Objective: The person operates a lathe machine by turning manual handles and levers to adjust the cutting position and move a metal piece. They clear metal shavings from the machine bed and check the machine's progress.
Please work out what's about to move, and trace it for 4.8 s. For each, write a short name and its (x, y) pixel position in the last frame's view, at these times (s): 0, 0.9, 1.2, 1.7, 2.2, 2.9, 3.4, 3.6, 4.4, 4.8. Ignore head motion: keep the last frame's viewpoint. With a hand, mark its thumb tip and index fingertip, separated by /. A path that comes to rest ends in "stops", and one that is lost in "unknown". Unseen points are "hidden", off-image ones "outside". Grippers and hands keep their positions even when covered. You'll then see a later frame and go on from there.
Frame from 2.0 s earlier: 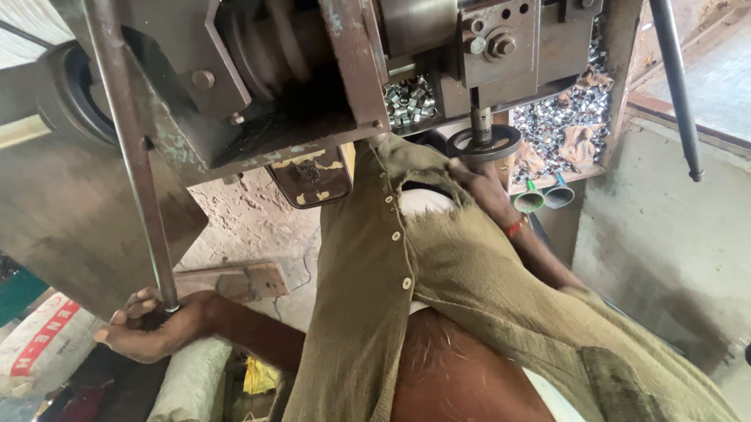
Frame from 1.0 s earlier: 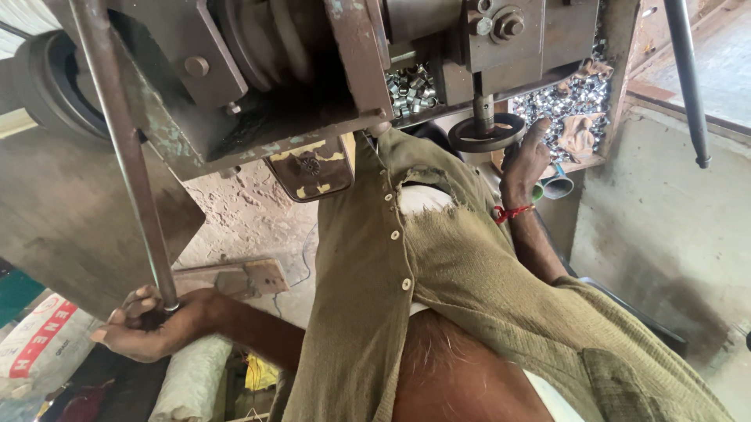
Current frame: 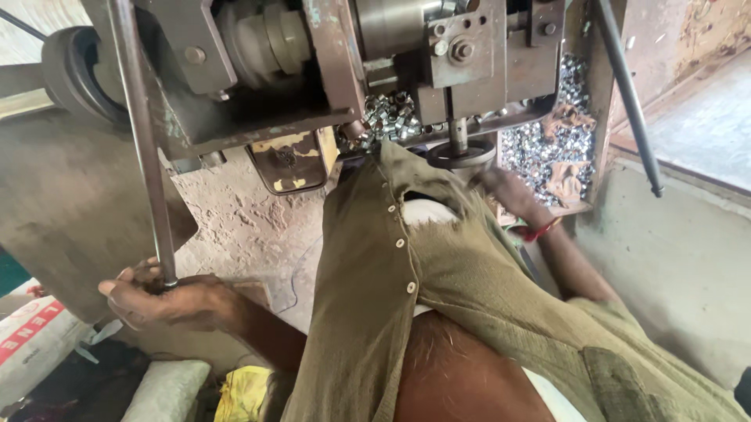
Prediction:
long steel lever with red thread: (143, 135) (167, 148) (180, 159) (186, 178) (190, 175) (188, 173) (187, 166) (187, 165) (200, 173) (188, 194)
black handwheel: (460, 154) (443, 169) (443, 169) (443, 169) (443, 169) (443, 169) (443, 169) (443, 169) hidden hidden
left hand: (101, 294)/(134, 276) (207, 226)/(192, 210) (213, 223)/(200, 207) (219, 225)/(206, 212) (224, 223)/(211, 211) (225, 223)/(213, 213) (226, 222)/(217, 212) (228, 220)/(217, 211) (237, 205)/(231, 194) (240, 214)/(230, 204)
right hand: (477, 174)/(469, 183) (479, 86)/(501, 71) (483, 11)/outside outside outside outside outside outside outside outside

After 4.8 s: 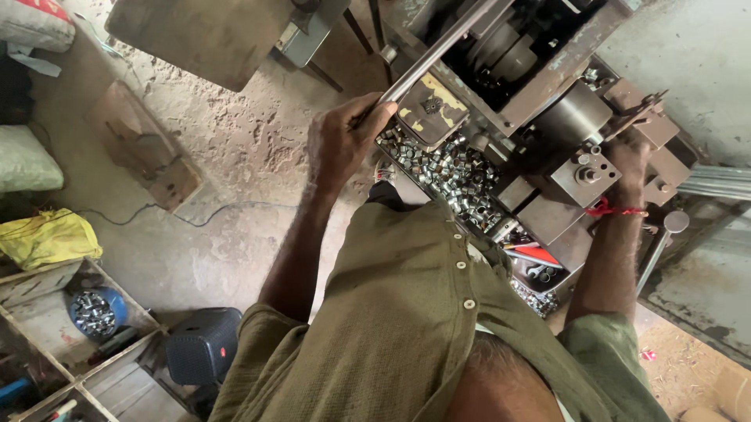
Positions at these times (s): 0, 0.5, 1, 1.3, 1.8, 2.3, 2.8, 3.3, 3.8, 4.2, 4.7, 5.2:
long steel lever with red thread: (437, 53) (438, 48) (461, 50) (497, 39) (507, 13) (474, 79) (502, 117) (563, 258) stops
dark feed lever with round hub: (652, 260) (652, 260) (671, 240) (677, 233) (671, 246) (661, 270) (684, 291) (634, 319) (614, 287) (599, 263) (614, 324) (629, 386)
left hand: (390, 107)/(383, 96) (385, 109)/(381, 100) (411, 131)/(400, 108) (425, 150)/(425, 115) (421, 162)/(452, 96) (402, 200)/(429, 141) (414, 212)/(420, 168) (567, 297)/(577, 280) outside outside outside (536, 251)/(534, 249)
right hand: (607, 130)/(609, 119) (673, 179)/(671, 175) (656, 229)/(658, 252) (643, 230)/(671, 245) (649, 265)/(645, 294) (643, 282)/(637, 300) (630, 269)/(623, 281) (574, 274)/(576, 295) (540, 255)/(536, 261) (546, 249)/(541, 257) (559, 265)/(554, 277) (563, 365)/(567, 370)

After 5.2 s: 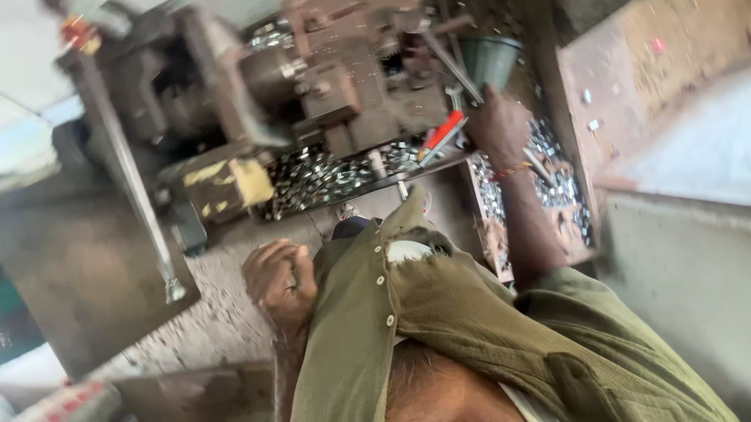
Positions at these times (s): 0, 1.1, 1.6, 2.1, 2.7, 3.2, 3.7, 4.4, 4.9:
long steel lever with red thread: (123, 164) (102, 289) (85, 327) (69, 316) (72, 315) (76, 326) (63, 321) (69, 316) (57, 326)
black handwheel: hidden (223, 258) (223, 258) (223, 258) (223, 258) (223, 258) (223, 258) (223, 258) (214, 228)
dark feed lever with round hub: (472, 91) (339, 52) stops
left hand: (306, 250)/(304, 251) (234, 323)/(191, 326) (226, 341)/(172, 346) (226, 344)/(177, 347) (230, 345)/(188, 347) (215, 347)/(169, 348) (220, 345)/(159, 349) (214, 341)/(161, 346) (203, 376)/(190, 376)
right hand: (472, 108)/(480, 100) (381, 141)/(377, 136) (244, 165)/(230, 145) (234, 156)/(226, 142) (251, 143)/(246, 135) (253, 151)/(251, 148) (359, 235)/(350, 218) (418, 212)/(420, 213) (390, 165)/(380, 163)

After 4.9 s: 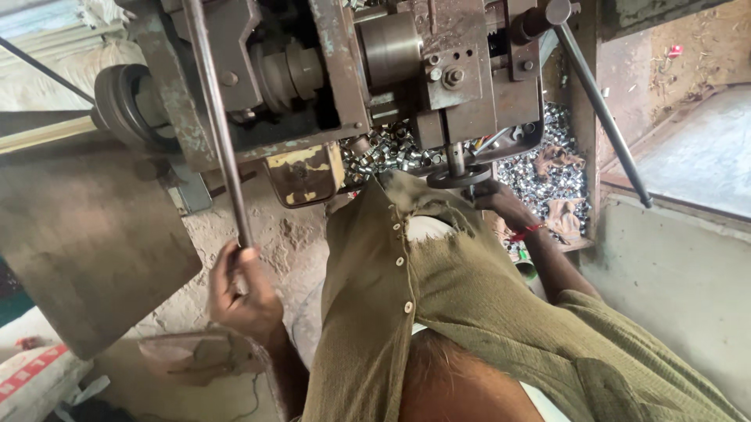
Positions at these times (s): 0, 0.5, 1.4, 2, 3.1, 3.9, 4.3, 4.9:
long steel lever with red thread: (218, 123) (191, 159) (168, 174) (127, 151) (89, 155) (86, 155) (102, 179) (94, 163)
black handwheel: (459, 176) (468, 175) (474, 178) (426, 155) (408, 140) (391, 99) (402, 141) (378, 90)
left hand: (257, 251)/(243, 241) (157, 318)/(180, 288) (110, 337)/(115, 308) (55, 337)/(68, 323) outside/(17, 335) (4, 340)/(16, 331) (3, 359)/(24, 347) (6, 349)/(21, 338)
right hand: (478, 202)/(471, 193) (434, 189)/(423, 182) (431, 180)/(418, 176) (402, 189)/(411, 188) (387, 212)/(390, 208) (448, 197)/(445, 210) (406, 211)/(406, 206) (435, 197)/(416, 215)

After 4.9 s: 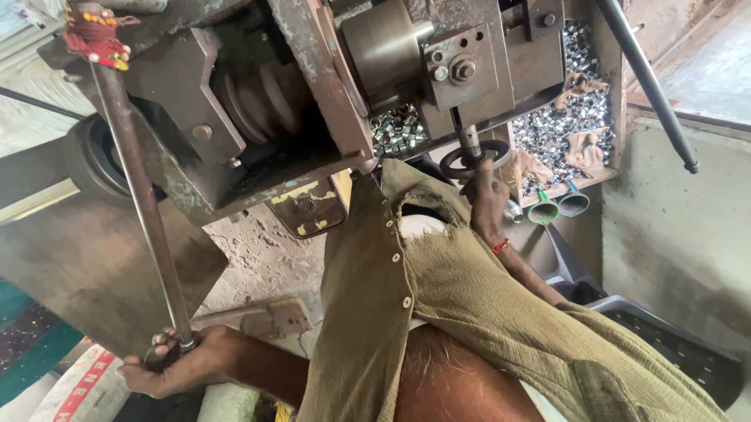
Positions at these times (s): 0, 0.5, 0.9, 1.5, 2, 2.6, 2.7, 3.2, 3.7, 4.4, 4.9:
left hand: (126, 374)/(134, 359) (121, 376)/(135, 361) (124, 376)/(133, 363) (121, 376)/(126, 361) (142, 379)/(135, 363) (119, 374)/(127, 359) (115, 375)/(128, 362) (117, 376)/(126, 361) (122, 374)/(128, 359) (135, 374)/(142, 355) (116, 375)/(125, 359)
right hand: (486, 167)/(464, 183) (517, 159)/(482, 175) (528, 155)/(491, 174) (449, 168)/(449, 175) (462, 168)/(459, 170) (491, 169)/(481, 167) (461, 166)/(457, 166) (513, 153)/(484, 164) (485, 167)/(475, 191) (465, 170)/(466, 169) (484, 167)/(481, 160)

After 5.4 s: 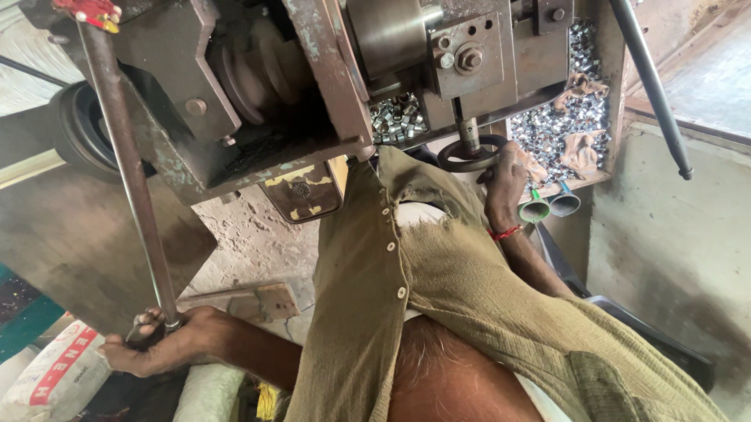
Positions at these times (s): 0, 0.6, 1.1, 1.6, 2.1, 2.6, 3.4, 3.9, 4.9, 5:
right hand: (515, 148)/(485, 163) (477, 159)/(467, 170) (451, 179)/(451, 184) (460, 173)/(452, 171) (484, 159)/(474, 179) (527, 141)/(494, 169) (449, 169)/(450, 173) (474, 170)/(467, 173) (514, 147)/(492, 174) (474, 160)/(466, 180)

